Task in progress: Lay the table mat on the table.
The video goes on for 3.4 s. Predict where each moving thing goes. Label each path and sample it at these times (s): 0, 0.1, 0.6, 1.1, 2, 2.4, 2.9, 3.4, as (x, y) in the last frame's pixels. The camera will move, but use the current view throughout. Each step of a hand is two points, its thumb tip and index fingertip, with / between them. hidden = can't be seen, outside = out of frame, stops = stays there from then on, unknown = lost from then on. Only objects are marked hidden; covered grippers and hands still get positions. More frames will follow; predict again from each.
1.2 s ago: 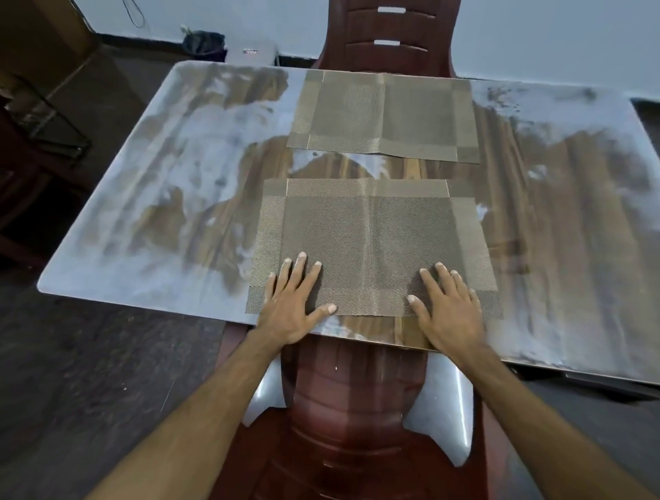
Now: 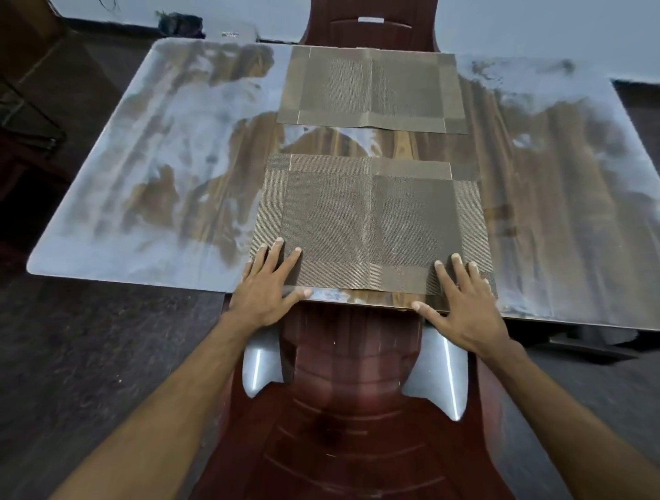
right hand: (417, 303)/(440, 261) (419, 306)/(442, 260) (432, 314)/(452, 264) stops

